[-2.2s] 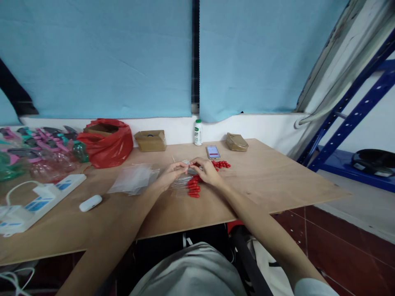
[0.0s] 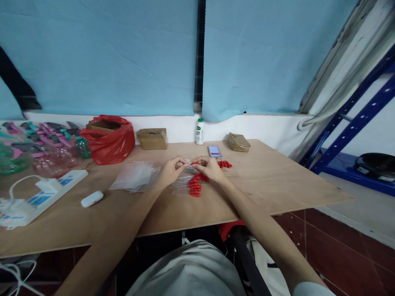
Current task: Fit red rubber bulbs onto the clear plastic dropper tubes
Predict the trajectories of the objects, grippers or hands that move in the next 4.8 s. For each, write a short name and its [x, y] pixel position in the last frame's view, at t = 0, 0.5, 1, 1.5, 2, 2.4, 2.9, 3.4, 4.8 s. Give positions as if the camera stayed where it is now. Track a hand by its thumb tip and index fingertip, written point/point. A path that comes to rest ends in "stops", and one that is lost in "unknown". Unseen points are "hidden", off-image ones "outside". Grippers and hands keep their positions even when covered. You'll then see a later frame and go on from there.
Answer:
left hand: [188, 165]/[186, 166] [189, 165]/[187, 166] [189, 166]/[188, 167] [189, 167]/[187, 168] [189, 166]/[188, 168] [186, 163]/[187, 162] [189, 165]/[188, 166] [189, 166]/[188, 167] [172, 152]/[180, 156]

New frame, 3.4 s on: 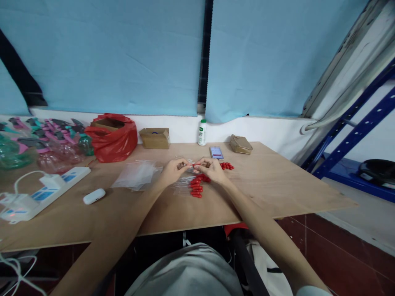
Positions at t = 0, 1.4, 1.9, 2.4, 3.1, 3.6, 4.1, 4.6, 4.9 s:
left hand: [191, 166]/[191, 167] [175, 151]/[183, 156] [172, 153]/[173, 161] stops

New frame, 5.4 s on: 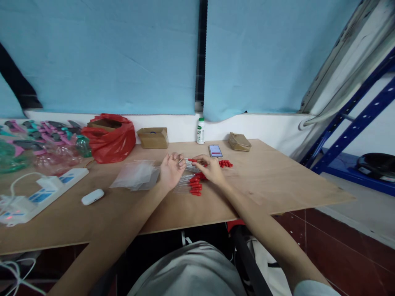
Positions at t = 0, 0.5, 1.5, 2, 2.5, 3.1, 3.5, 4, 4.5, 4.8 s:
red rubber bulb: [194, 160] [193, 161] [194, 175] hidden hidden hidden hidden hidden hidden hidden
clear plastic dropper tube: [185, 160] [185, 161] [185, 176] hidden hidden hidden hidden hidden hidden hidden
left hand: [171, 153]/[174, 159] [173, 154]/[176, 162] [181, 162]/[183, 165] [187, 169]/[192, 169] [188, 171]/[190, 172] [187, 170]/[189, 172] [186, 171]/[188, 172] [185, 172]/[188, 173] [183, 167]/[185, 167] [182, 164]/[186, 162]
right hand: [194, 163]/[192, 161] [194, 164]/[193, 165] [193, 175]/[194, 176] [203, 159]/[202, 164] [210, 158]/[208, 160] [223, 156]/[220, 154] [224, 160]/[221, 159] [220, 159]/[222, 161] [229, 157]/[226, 159] [229, 155]/[226, 155]

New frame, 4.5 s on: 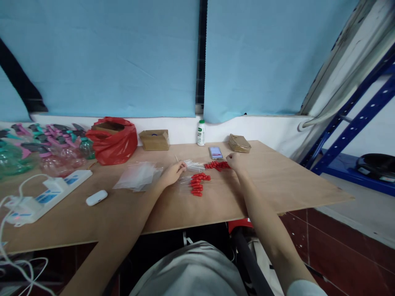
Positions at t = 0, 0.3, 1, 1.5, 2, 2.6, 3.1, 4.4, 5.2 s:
left hand: [184, 168]/[187, 168] [183, 166]/[188, 163] [189, 164]/[190, 165] [191, 166]/[195, 165] [190, 164]/[195, 164] [191, 167]/[195, 165] [192, 167]/[195, 166] [192, 166]/[195, 165] [190, 162]/[192, 165]
right hand: [229, 158]/[227, 160] [229, 157]/[227, 156] [202, 162]/[198, 160] [198, 168]/[194, 162] [196, 165]/[194, 163] stops

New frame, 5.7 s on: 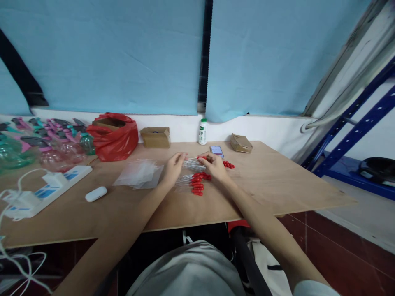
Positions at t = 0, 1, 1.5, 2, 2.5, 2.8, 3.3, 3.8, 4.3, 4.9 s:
red rubber bulb: [202, 158] [197, 160] [197, 161] stops
left hand: [184, 154]/[188, 155] [174, 153]/[177, 160] [174, 152]/[178, 161] [175, 154]/[177, 161] [175, 153]/[178, 161] [172, 153]/[177, 159] [173, 153]/[175, 160] stops
right hand: [199, 159]/[199, 158] [197, 162]/[197, 161] [197, 162]/[197, 162] [197, 163]/[197, 163] stops

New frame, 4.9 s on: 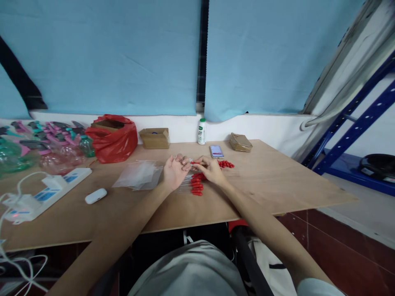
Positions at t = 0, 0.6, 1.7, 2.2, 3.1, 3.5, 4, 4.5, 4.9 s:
red rubber bulb: [195, 163] [194, 160] [195, 162] [195, 176] hidden hidden hidden hidden hidden
clear plastic dropper tube: [187, 163] [186, 160] [187, 162] [186, 176] hidden hidden hidden hidden hidden
left hand: [174, 154]/[177, 162] [172, 154]/[176, 159] [175, 154]/[178, 161] [172, 158]/[178, 163] [181, 165]/[184, 162] [185, 164]/[188, 163] [194, 167]/[194, 170] [191, 167]/[191, 166] [190, 166]/[190, 167]
right hand: [194, 165]/[194, 165] [194, 164]/[194, 161] [196, 163]/[195, 164] [194, 177]/[195, 176] [206, 164]/[206, 165] [205, 164]/[205, 165] [196, 167]/[194, 165] [223, 156]/[223, 155] [225, 160]/[227, 163]

